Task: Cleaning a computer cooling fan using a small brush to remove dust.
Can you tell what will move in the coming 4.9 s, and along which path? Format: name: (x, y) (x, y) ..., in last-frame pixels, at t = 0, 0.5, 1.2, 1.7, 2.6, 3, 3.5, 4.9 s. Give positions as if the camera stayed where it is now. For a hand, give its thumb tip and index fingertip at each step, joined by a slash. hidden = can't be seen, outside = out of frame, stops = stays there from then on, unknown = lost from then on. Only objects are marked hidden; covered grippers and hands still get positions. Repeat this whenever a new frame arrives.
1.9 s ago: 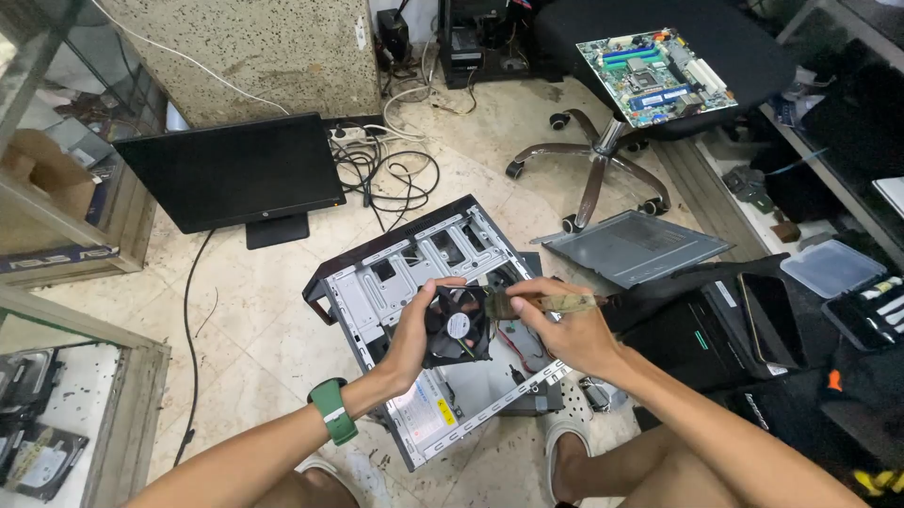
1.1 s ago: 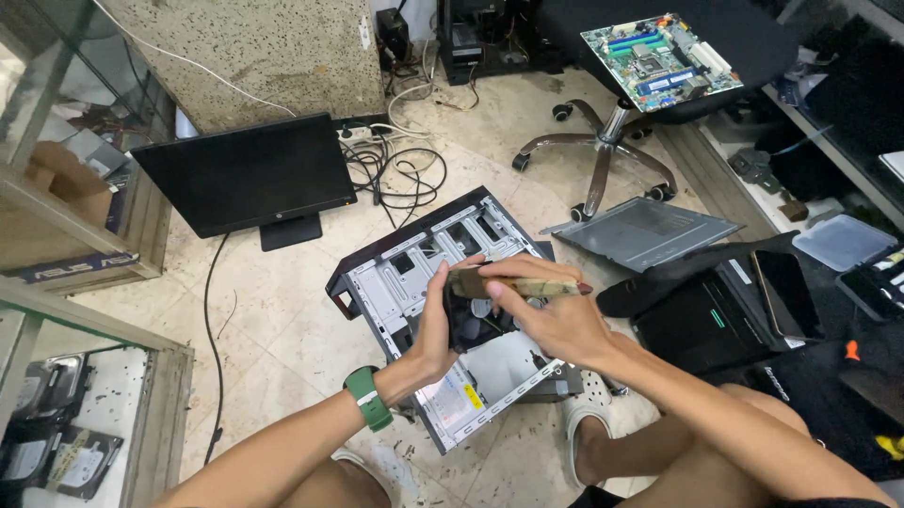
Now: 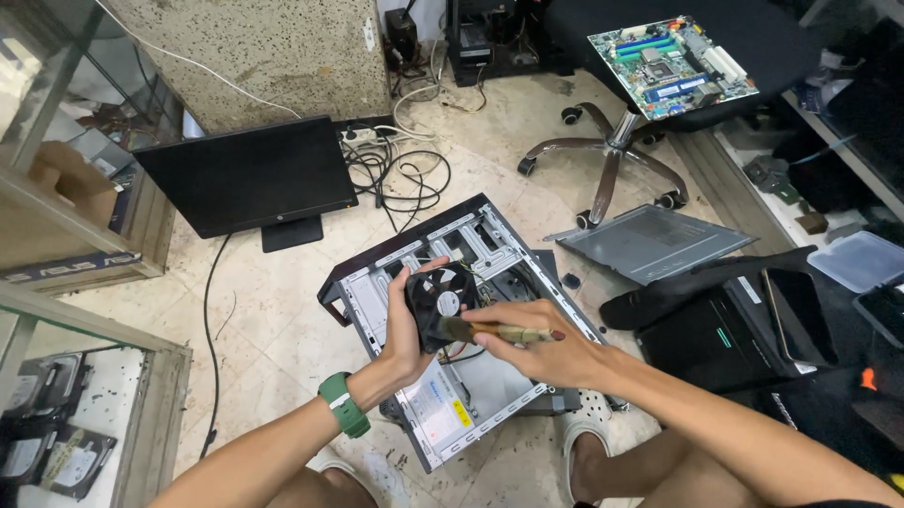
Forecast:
black computer cooling fan: (445, 303) (463, 322) (457, 324) (456, 326) (441, 309) (435, 306) (448, 316) (449, 314)
small wooden-handled brush: (497, 332) (500, 341) (519, 318) (522, 315) (519, 316) (513, 326) (529, 309) (510, 286)
left hand: (402, 267)/(447, 256) (430, 279)/(471, 274) (428, 278)/(473, 272) (425, 280)/(471, 274) (398, 269)/(449, 259) (390, 268)/(441, 255) (407, 272)/(458, 266) (401, 268)/(453, 278)
right hand: (479, 335)/(463, 321) (482, 350)/(468, 341) (495, 317)/(480, 310) (501, 308)/(489, 301) (497, 311)/(484, 304) (493, 323)/(483, 319) (505, 300)/(494, 298) (486, 320)/(514, 315)

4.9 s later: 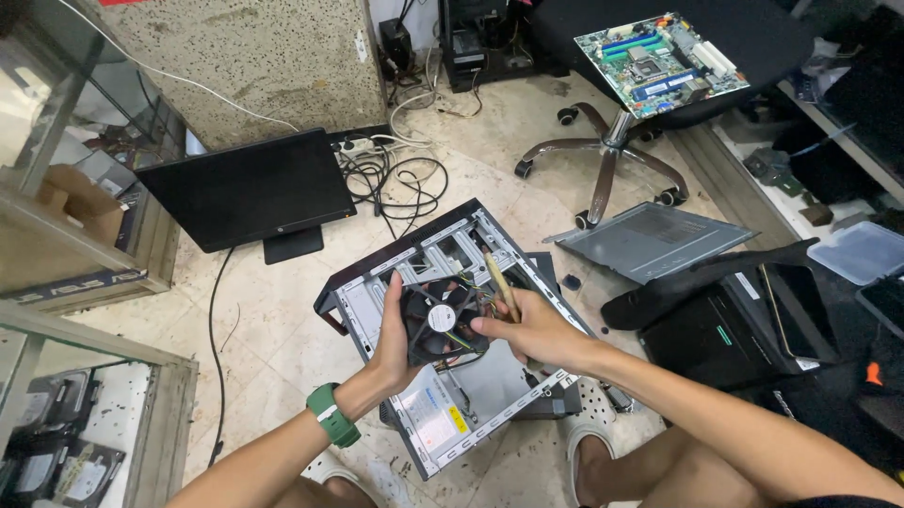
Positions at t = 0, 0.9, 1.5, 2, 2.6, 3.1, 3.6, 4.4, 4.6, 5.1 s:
black computer cooling fan: (442, 319) (437, 309) (446, 319) (444, 319) (464, 344) (446, 324) (458, 337) (454, 333) stops
small wooden-handled brush: (503, 289) (498, 309) (523, 296) (508, 306) (495, 331) (495, 333) (509, 311) (494, 339) (497, 335) (515, 316)
left hand: (393, 273)/(446, 283) (391, 263)/(438, 263) (415, 273)/(451, 279) (409, 273)/(449, 272) (426, 288)/(473, 288) (395, 277)/(453, 269) (420, 283)/(475, 281) (418, 280)/(479, 278) (412, 283)/(474, 280) (408, 282)/(466, 274)
right hand: (479, 324)/(507, 318) (485, 316)/(504, 324) (504, 294)/(487, 290) (490, 315)/(481, 308) (462, 335)/(449, 321) (471, 341)/(461, 333) (484, 316)/(470, 300) (473, 355)/(461, 352) (479, 350)/(469, 345) (493, 320)/(480, 311)

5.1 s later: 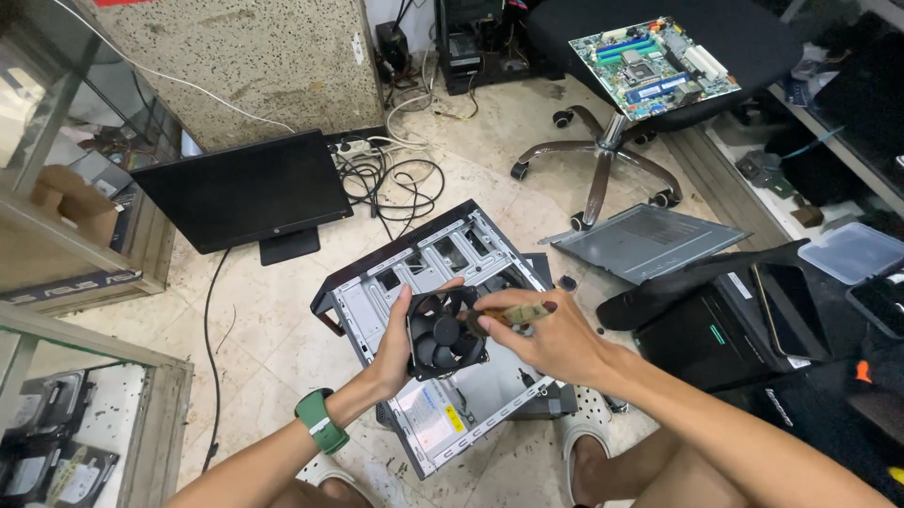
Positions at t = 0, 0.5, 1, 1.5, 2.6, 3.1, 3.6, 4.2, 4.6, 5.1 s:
black computer cooling fan: (446, 332) (444, 331) (445, 331) (444, 330) (449, 336) (456, 344) (448, 327) (434, 320) (440, 325) (461, 346)
small wooden-handled brush: (510, 315) (496, 344) (497, 344) (497, 345) (519, 301) (496, 339) (490, 365) (496, 352) (506, 331) (514, 322)
left hand: (404, 281)/(461, 274) (405, 279)/(464, 271) (403, 279)/(464, 272) (399, 280)/(459, 271) (412, 286)/(468, 279) (434, 286)/(481, 290) (409, 277)/(466, 276) (384, 270)/(440, 268) (392, 273)/(455, 266) (439, 288)/(478, 293)
right hand: (488, 318)/(475, 310) (476, 347)/(462, 341) (477, 347)/(464, 343) (476, 348)/(463, 342) (499, 306)/(487, 301) (462, 335)/(447, 327) (458, 367)/(439, 354) (475, 354)/(455, 347) (489, 330)/(472, 327) (481, 318)/(465, 308)

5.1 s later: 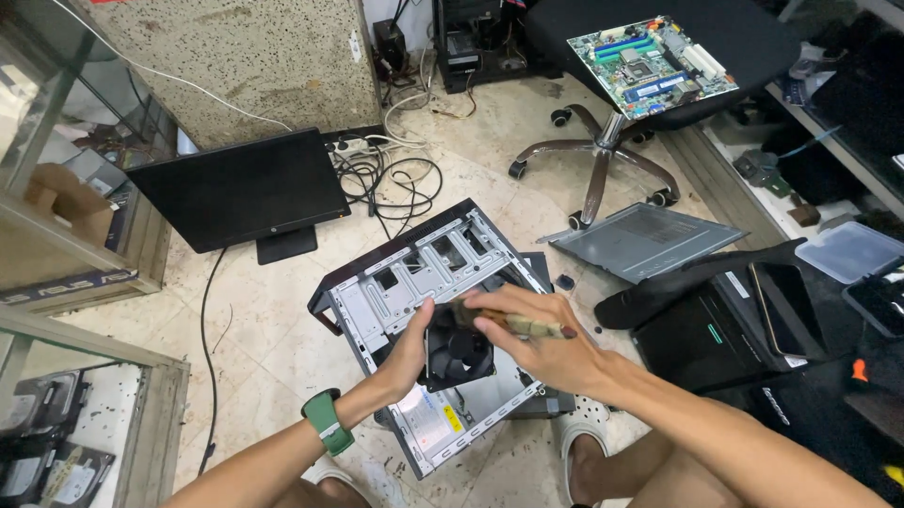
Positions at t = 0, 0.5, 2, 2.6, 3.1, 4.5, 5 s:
black computer cooling fan: (459, 346) (443, 324) (446, 323) (471, 385) (472, 376) (446, 317) (446, 318)
small wooden-handled brush: (513, 322) (489, 371) (468, 365) (484, 381) (493, 330) (512, 342) (515, 346)
left hand: (437, 288)/(476, 293) (396, 275)/(454, 272) (400, 282)/(451, 310) (443, 304)/(495, 351) (479, 344)/(479, 351) (409, 278)/(455, 287) (408, 278)/(451, 290)
right hand: (479, 318)/(463, 307) (457, 373)/(440, 365) (477, 351)/(474, 331) (500, 387)/(488, 374) (499, 329)/(483, 320) (477, 338)/(468, 328) (477, 339)/(468, 330)

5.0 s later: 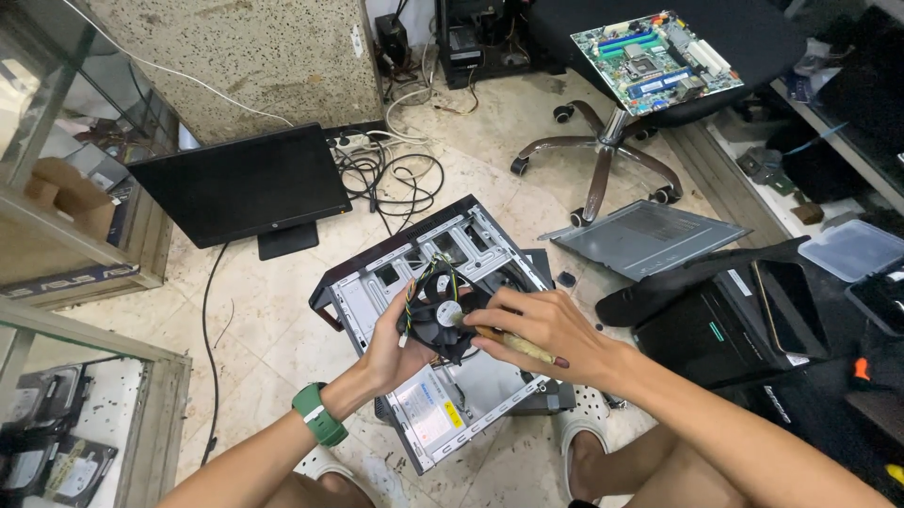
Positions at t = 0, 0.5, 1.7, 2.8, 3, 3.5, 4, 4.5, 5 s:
small wooden-handled brush: (516, 343) (516, 343) (515, 343) (515, 342) (515, 342) (515, 342) (517, 340) (515, 326) (526, 320)
left hand: (409, 274)/(452, 286) (409, 277)/(454, 286) (414, 280)/(454, 287) (417, 279)/(453, 287) (417, 281)/(453, 288) (418, 281)/(455, 292) (424, 281)/(456, 295) stops
right hand: (477, 335)/(468, 326) (479, 333)/(468, 326) (478, 332)/(469, 326) (477, 332)/(470, 327) (477, 332)/(470, 327) (479, 332)/(470, 326) (480, 329)/(469, 323) (482, 317)/(472, 309) (490, 300)/(479, 295)

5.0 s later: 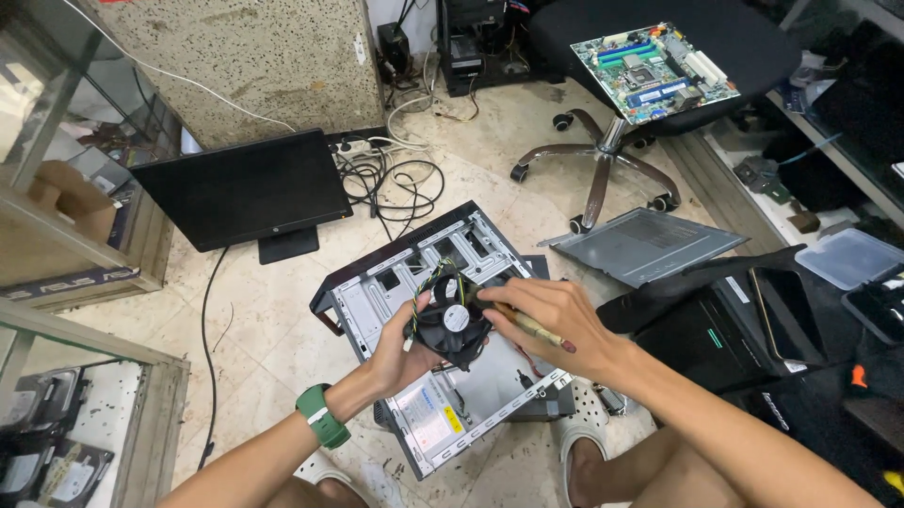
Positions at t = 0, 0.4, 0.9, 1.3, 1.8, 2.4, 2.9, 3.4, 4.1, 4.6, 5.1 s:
left hand: (427, 288)/(464, 297) (428, 291)/(460, 290) (429, 289)/(462, 290) (429, 290)/(462, 288) (427, 289)/(461, 288) (427, 289)/(461, 290) (426, 286)/(462, 287) (423, 285)/(466, 291) (416, 285)/(461, 285) (415, 280)/(455, 281) (431, 290)/(465, 292)
right hand: (491, 304)/(480, 299) (490, 316)/(479, 310) (488, 318)/(480, 312) (487, 319)/(478, 312) (488, 319)/(479, 312) (488, 322)/(479, 314) (490, 317)/(479, 314) (482, 323)/(473, 322) (481, 322)/(470, 319) (489, 306)/(484, 303) (484, 313)/(479, 307)

